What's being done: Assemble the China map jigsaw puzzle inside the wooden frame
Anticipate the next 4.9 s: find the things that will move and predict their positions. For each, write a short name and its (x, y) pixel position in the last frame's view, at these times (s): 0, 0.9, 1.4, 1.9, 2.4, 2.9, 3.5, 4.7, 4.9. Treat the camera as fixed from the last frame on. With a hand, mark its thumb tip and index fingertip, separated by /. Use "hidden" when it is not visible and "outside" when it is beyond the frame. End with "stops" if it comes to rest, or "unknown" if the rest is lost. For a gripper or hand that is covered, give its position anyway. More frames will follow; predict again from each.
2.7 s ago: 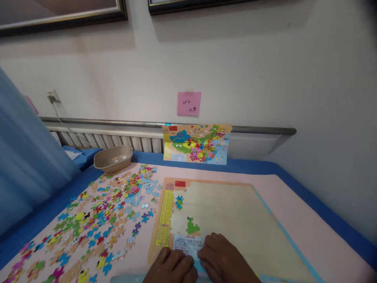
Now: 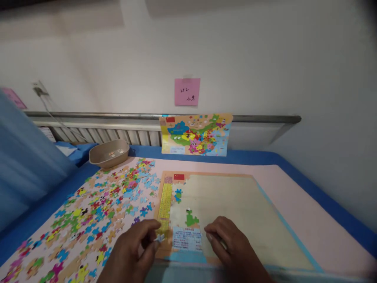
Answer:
light blue and tan jigsaw piece with text: (160, 238) (190, 244) (209, 242) (206, 249) (205, 249) (205, 248) hidden hidden hidden
left hand: (156, 240)/(159, 235) (189, 250)/(190, 244) (192, 268)/(199, 266) outside/(203, 269) outside/(205, 269) outside/(205, 269) outside/(208, 269) outside/(206, 273) outside/(194, 274)
right hand: (211, 230)/(206, 237) (197, 246)/(195, 245) (215, 243)/(216, 248) (212, 251)/(217, 257) (212, 249)/(215, 257) (212, 247)/(213, 253) (214, 248)/(216, 255) (215, 248)/(213, 254) (210, 245)/(213, 254)

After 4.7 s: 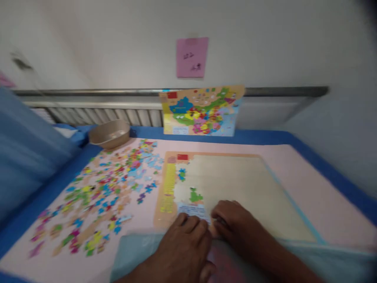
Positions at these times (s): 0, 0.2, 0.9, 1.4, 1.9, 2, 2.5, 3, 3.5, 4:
light blue and tan jigsaw piece: (125, 219) (125, 219) (129, 216) (196, 221) (206, 216) (206, 216) (214, 211) (212, 209) stops
left hand: (219, 269)/(210, 240) (208, 250)/(200, 240) (122, 218)/(128, 219) (189, 220)/(187, 224) (204, 216)/(199, 219) (205, 216)/(200, 219) (203, 234)/(210, 224) (207, 240)/(210, 227) stops
right hand: (220, 220)/(218, 225) (215, 218)/(218, 225) (211, 217)/(216, 225) (216, 211)/(214, 214) (211, 217)/(210, 215) (211, 217)/(210, 216) (222, 215)/(218, 213) (219, 215)/(213, 212) (216, 215)/(211, 211) (215, 216)/(209, 211)

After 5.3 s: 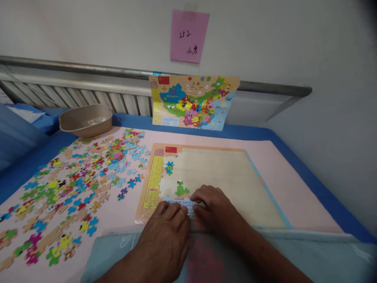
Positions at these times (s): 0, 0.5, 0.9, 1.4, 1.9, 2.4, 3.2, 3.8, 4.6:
left hand: (192, 235)/(191, 226) (191, 234)/(191, 224) (194, 234)/(191, 222) (201, 259)/(198, 250) (203, 266)/(195, 255) (204, 274)/(199, 266) (208, 274)/(201, 266) (209, 269)/(201, 266) (208, 271)/(199, 262)
right hand: (198, 204)/(192, 203) (200, 214)/(196, 209) (199, 217)/(195, 211) (201, 216)/(196, 212) (199, 215)/(197, 208) (201, 215)/(199, 210) (202, 215)/(199, 209) (202, 215)/(198, 209) (202, 213)/(196, 207)

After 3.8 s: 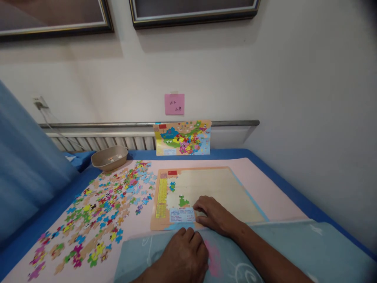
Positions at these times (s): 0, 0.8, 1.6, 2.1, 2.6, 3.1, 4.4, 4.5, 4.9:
left hand: (210, 258)/(203, 253) (210, 261)/(201, 251) (206, 248)/(198, 250) (205, 251)/(197, 247) (204, 256)/(198, 250) (206, 259)/(197, 249) unknown
right hand: (200, 218)/(197, 213) (200, 217)/(195, 212) (199, 217)/(197, 213) (199, 213)/(197, 212) (195, 197)/(197, 203) (192, 188)/(192, 192) stops

